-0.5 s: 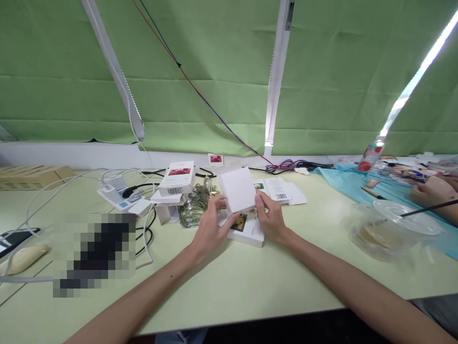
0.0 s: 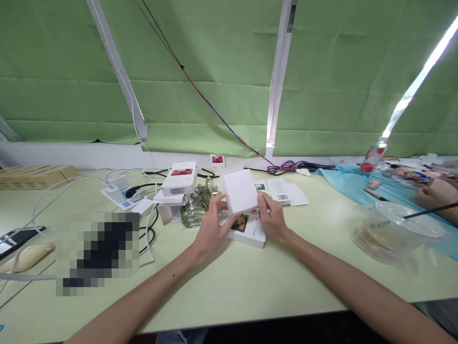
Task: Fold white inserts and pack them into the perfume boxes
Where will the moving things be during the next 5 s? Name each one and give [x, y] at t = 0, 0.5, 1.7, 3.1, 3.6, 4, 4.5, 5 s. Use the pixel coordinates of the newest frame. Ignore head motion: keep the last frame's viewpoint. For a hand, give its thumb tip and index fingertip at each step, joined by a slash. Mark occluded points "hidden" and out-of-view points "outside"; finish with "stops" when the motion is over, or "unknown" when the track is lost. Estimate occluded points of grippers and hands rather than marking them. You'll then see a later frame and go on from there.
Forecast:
white cardboard insert: [240, 191] [242, 191] [232, 197] [236, 208] stops
left hand: [237, 213]/[227, 196] [236, 213]/[232, 193] [237, 212]/[224, 192] [240, 217]/[225, 192] [240, 216]/[223, 193] stops
right hand: [259, 197]/[250, 197] [260, 195]/[251, 199] [244, 210]/[244, 197] [241, 216]/[238, 200] [245, 214]/[240, 199] stops

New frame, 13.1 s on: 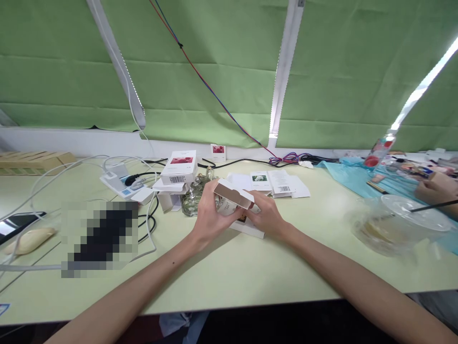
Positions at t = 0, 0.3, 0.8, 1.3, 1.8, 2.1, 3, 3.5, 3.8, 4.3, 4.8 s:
white cardboard insert: [233, 197] [227, 192] [231, 194] [240, 199] [243, 200] [243, 200] [244, 200] [244, 199] [246, 192] [251, 188] [251, 187]
left hand: [242, 206]/[226, 182] [240, 202]/[222, 182] [239, 204]/[224, 181] [239, 208]/[235, 183] [238, 207]/[238, 184] [239, 207]/[240, 185] [240, 207]/[240, 184] [239, 207]/[240, 183] [239, 208]/[234, 177] [232, 203]/[234, 192] [234, 204]/[233, 197]
right hand: [242, 206]/[237, 193] [243, 206]/[238, 194] [263, 192]/[251, 182] [244, 210]/[250, 184] [237, 208]/[245, 184] [238, 206]/[244, 186] [240, 204]/[243, 193] [241, 201]/[244, 191] [247, 195]/[250, 186] [253, 190]/[258, 181] [252, 190]/[256, 182]

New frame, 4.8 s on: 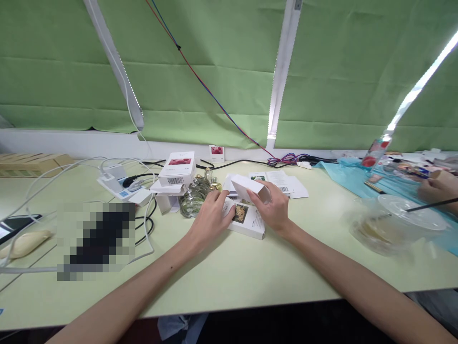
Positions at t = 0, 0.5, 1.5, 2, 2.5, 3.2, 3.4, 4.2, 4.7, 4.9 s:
white cardboard insert: [249, 188] [249, 189] [253, 186] [254, 184] [253, 184] [254, 183] [254, 183] stops
white perfume box with gold picture: [244, 219] [245, 219] [240, 217] [232, 206] [241, 207] [237, 207] [237, 206] [238, 202] [236, 201] [230, 197]
left hand: [232, 205]/[231, 198] [236, 208]/[225, 201] [229, 199]/[229, 189] [230, 205]/[236, 201] [243, 221]/[248, 218] [236, 207]/[238, 206] [236, 206]/[234, 195] [241, 208]/[229, 189] [240, 205]/[233, 196] [234, 201]/[226, 193]
right hand: [250, 192]/[254, 183] [250, 192]/[255, 182] [253, 189]/[258, 180] [254, 188]/[259, 180] [254, 187]/[259, 180] [254, 188]/[260, 179] [254, 188]/[259, 179] [255, 187]/[261, 179] [257, 186]/[262, 177] [259, 185]/[264, 176]

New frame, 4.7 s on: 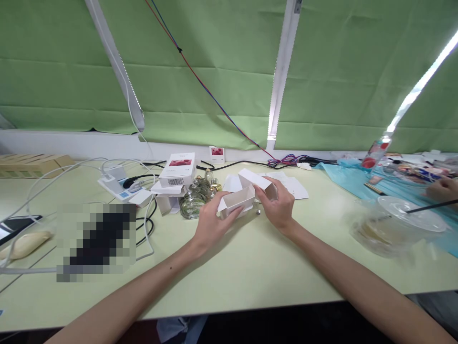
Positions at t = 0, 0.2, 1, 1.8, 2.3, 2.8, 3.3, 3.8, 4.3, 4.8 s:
white cardboard insert: [257, 183] [257, 183] [251, 189] [247, 200] [246, 202] [233, 215] [239, 202] stops
white perfume box with gold picture: [236, 203] [230, 198] [228, 200] [220, 201] [206, 183] [216, 180] [218, 182] stops
left hand: [240, 206]/[233, 197] [234, 202]/[226, 194] [232, 204]/[226, 194] [233, 201]/[225, 191] [214, 188]/[202, 179] [216, 193]/[219, 181] [222, 195]/[221, 183] [219, 196]/[220, 182] [217, 196]/[223, 184] [216, 198]/[225, 187]
right hand: [257, 187]/[262, 178] [259, 186]/[264, 178] [253, 202]/[261, 188] [249, 216]/[259, 201] [249, 220]/[257, 210] [238, 239]/[243, 233] [241, 221]/[244, 212] [244, 218]/[246, 208] [245, 219]/[243, 211] [245, 218]/[241, 211]

